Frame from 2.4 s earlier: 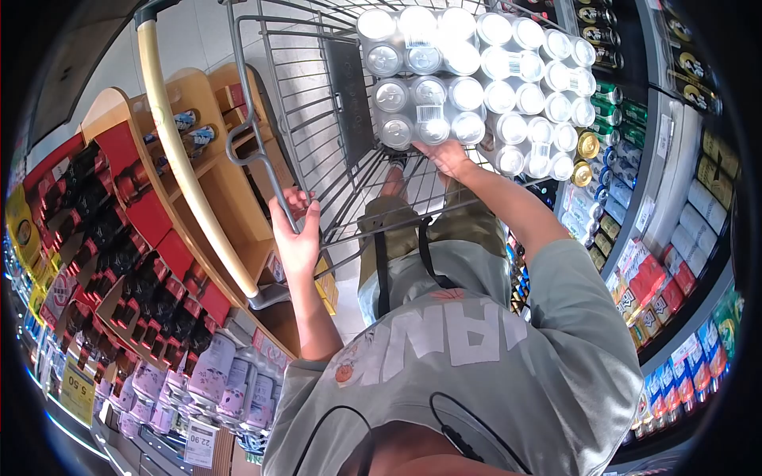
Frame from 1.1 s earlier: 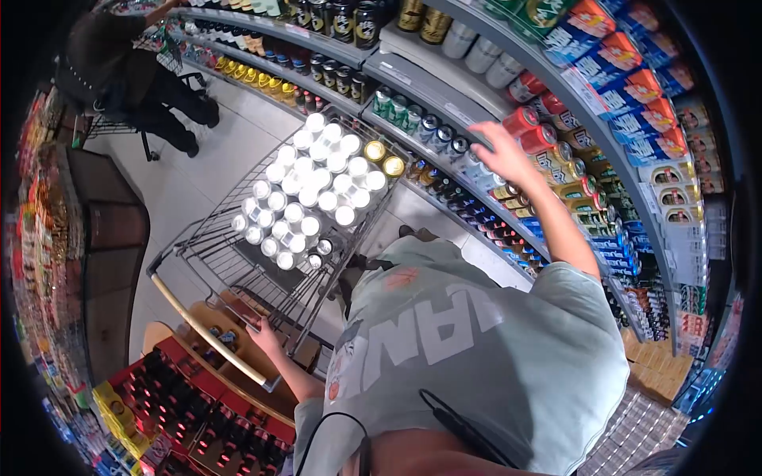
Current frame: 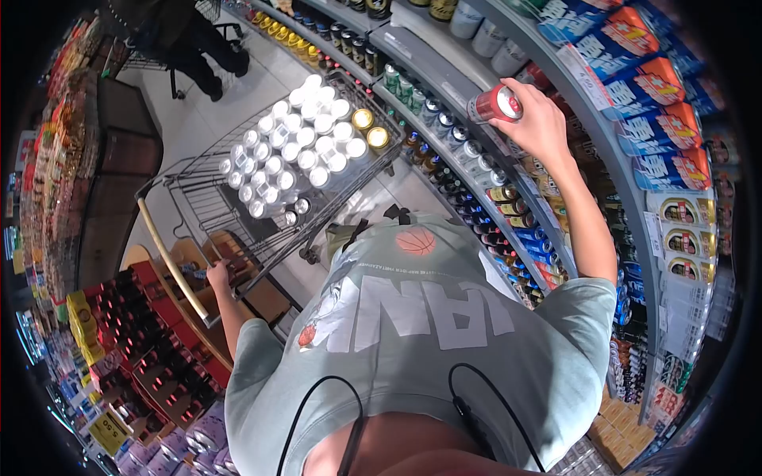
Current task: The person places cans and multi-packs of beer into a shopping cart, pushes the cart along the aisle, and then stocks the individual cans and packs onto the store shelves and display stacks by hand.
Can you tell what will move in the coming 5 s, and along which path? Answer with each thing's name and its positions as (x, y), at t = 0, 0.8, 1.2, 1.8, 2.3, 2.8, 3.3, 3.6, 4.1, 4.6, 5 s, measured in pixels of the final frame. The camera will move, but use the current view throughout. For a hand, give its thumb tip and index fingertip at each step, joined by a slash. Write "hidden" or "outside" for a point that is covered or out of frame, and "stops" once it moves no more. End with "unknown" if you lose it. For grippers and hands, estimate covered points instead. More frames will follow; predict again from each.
wire shopping cart: (268, 190) (230, 206) (226, 205) (241, 195) (243, 196) (240, 189) (263, 181) (265, 181) (262, 189) (244, 196) (234, 205)
red beer can: (494, 105) (299, 203) (312, 202) (329, 203) (323, 201) (317, 198) stops
red beer can: (534, 139) (534, 139) (534, 139) (534, 139) (534, 139) (534, 139) (534, 139) (535, 136) (520, 130) (318, 196) (306, 199)
right hand: (499, 121)/(507, 83) (295, 216)/(279, 195) (307, 209)/(301, 195) (313, 199)/(324, 189) (311, 202)/(320, 184) (300, 204)/(305, 192) (483, 163)/(489, 146) (534, 144)/(550, 118) (513, 138)/(523, 104) (302, 213)/(293, 181) (289, 217)/(285, 193)

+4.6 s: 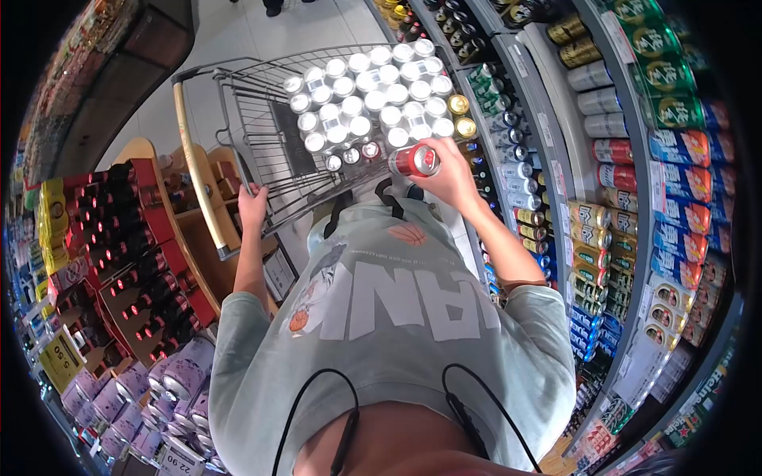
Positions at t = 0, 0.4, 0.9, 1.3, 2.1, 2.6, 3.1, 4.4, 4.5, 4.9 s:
red beer can: (413, 161) (370, 153) stops
right hand: (417, 177)/(424, 142) (359, 166)/(366, 140) (356, 157)/(368, 137) (355, 158)/(371, 136) (364, 165)/(375, 144) (363, 166)/(374, 145) (355, 160)/(373, 144) (349, 160)/(370, 139) (352, 160)/(370, 141) (359, 166)/(372, 143)

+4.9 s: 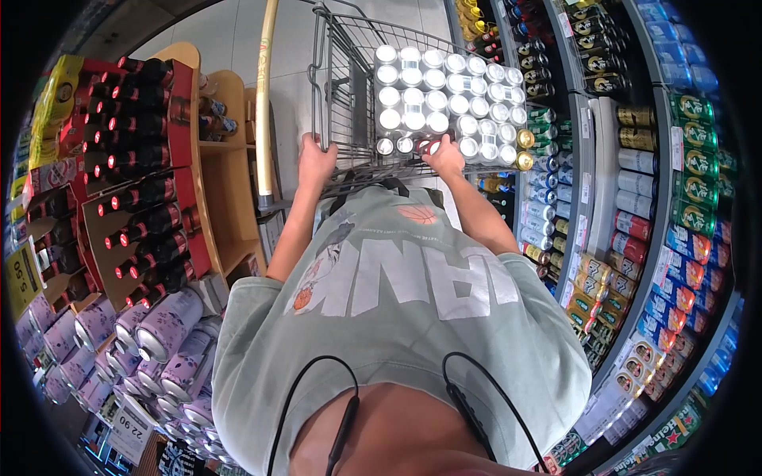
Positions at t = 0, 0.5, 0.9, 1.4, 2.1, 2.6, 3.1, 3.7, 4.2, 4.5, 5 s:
black can with silver top: (405, 145) (405, 145) hidden hidden hidden (408, 157) (409, 160) (401, 157) stops
left hand: (331, 146)/(315, 139) (410, 161)/(412, 147) (419, 161)/(427, 143) (421, 155)/(428, 146) (398, 161)/(396, 138) (397, 164)/(405, 145) (411, 165)/(409, 147) (396, 158)/(402, 141) (425, 166)/(421, 141) (426, 148)/(425, 146) (428, 142)/(439, 144)
right hand: (425, 159)/(444, 143) (425, 162)/(444, 146) (431, 166)/(450, 153) (433, 165)/(451, 152) (433, 164)/(450, 147) (429, 164)/(448, 150) (425, 165)/(445, 151) (417, 167)/(437, 153) (420, 167)/(442, 153) (432, 160)/(455, 143) (443, 152)/(456, 139)

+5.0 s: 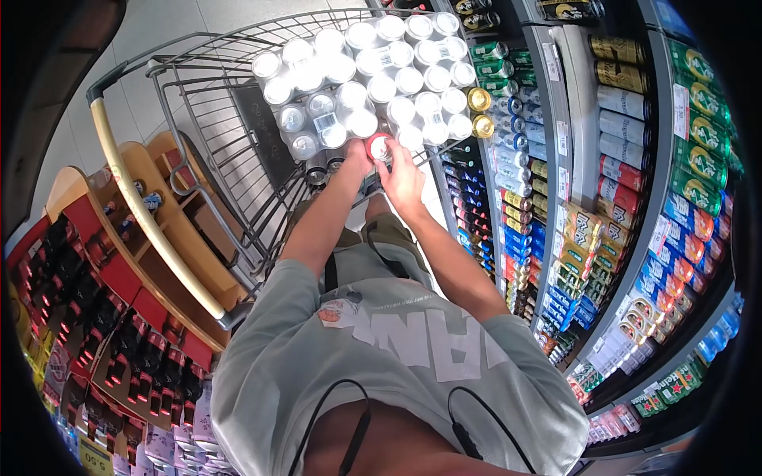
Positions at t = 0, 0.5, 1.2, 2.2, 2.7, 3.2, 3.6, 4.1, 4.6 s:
red beer can: (380, 149) (380, 148) (379, 147) (379, 147) (379, 147) (379, 147) (379, 147) (359, 154) (338, 158)
pair of gold beer cans: hidden (583, 226) (583, 226) (585, 229) (589, 228) (538, 259) (499, 275) (493, 278) (483, 287)
left hand: (360, 135)/(374, 132) (351, 140)/(377, 135) (329, 170)/(334, 168) (319, 201)/(311, 196) (313, 192)/(305, 181) (319, 194)/(335, 173) (326, 186)/(338, 165) (321, 176)/(325, 156) (333, 173)/(323, 155)
right hand: (380, 165)/(390, 142) (378, 167)/(388, 143) (474, 224)/(478, 215) (592, 238)/(609, 225) (593, 239)/(614, 230) (543, 268)/(571, 256) (507, 283)/(534, 273) (500, 286)/(528, 277) (490, 292)/(517, 284)

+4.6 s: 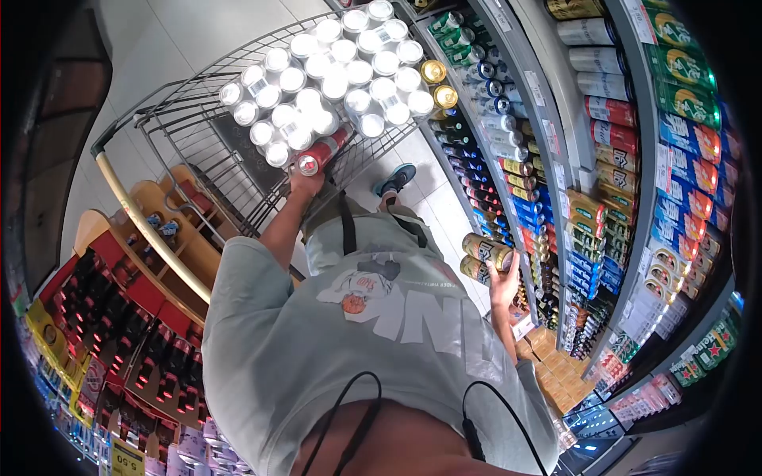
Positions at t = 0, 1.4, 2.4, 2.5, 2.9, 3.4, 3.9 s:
red beer can: (316, 158) (347, 138) stops
pair of gold beer cans: (483, 259) (470, 260) (265, 219) (268, 212) (270, 201) (277, 192) (276, 193)
left hand: (320, 173)/(309, 159) (356, 148)/(333, 134) (360, 155)/(320, 146) (360, 154)/(319, 149) (364, 158)/(327, 145) stops
right hand: (488, 264)/(517, 251) (475, 266)/(503, 252) (285, 221)/(252, 212) (286, 214)/(256, 207) (282, 204)/(256, 197) (289, 187)/(259, 192) (292, 191)/(262, 198)

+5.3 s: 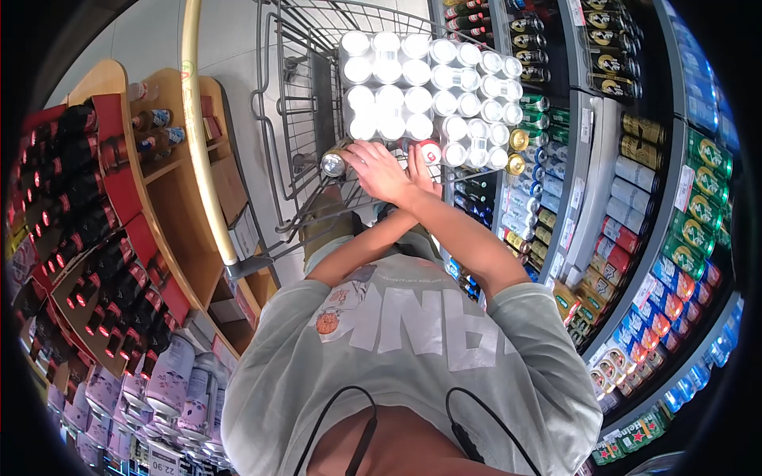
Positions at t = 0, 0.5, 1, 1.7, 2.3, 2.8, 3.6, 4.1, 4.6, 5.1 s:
wire shopping cart: (369, 119) (369, 119) (369, 119) (393, 115) (389, 114) (389, 118) (385, 125) (384, 149) (384, 169) (383, 200)
pair of gold beer cans: (342, 162) (357, 160) (381, 160) stops
left hand: (436, 183)/(414, 146) (428, 178)/(410, 141) (391, 189)/(389, 155) (292, 138)/(265, 143) (287, 133)/(277, 134) (288, 132)/(280, 133) (290, 151)/(280, 151) (293, 189)/(285, 191) (298, 217)/(290, 219) (308, 241)/(302, 244)
right hand: (362, 173)/(348, 153) (427, 204)/(429, 186) (479, 226)/(482, 218) (525, 142)/(522, 140) (508, 142)/(510, 142) (511, 142)/(511, 143) (508, 151)/(508, 152) (506, 162)/(506, 162) (503, 182)/(503, 182) (497, 203)/(498, 201)

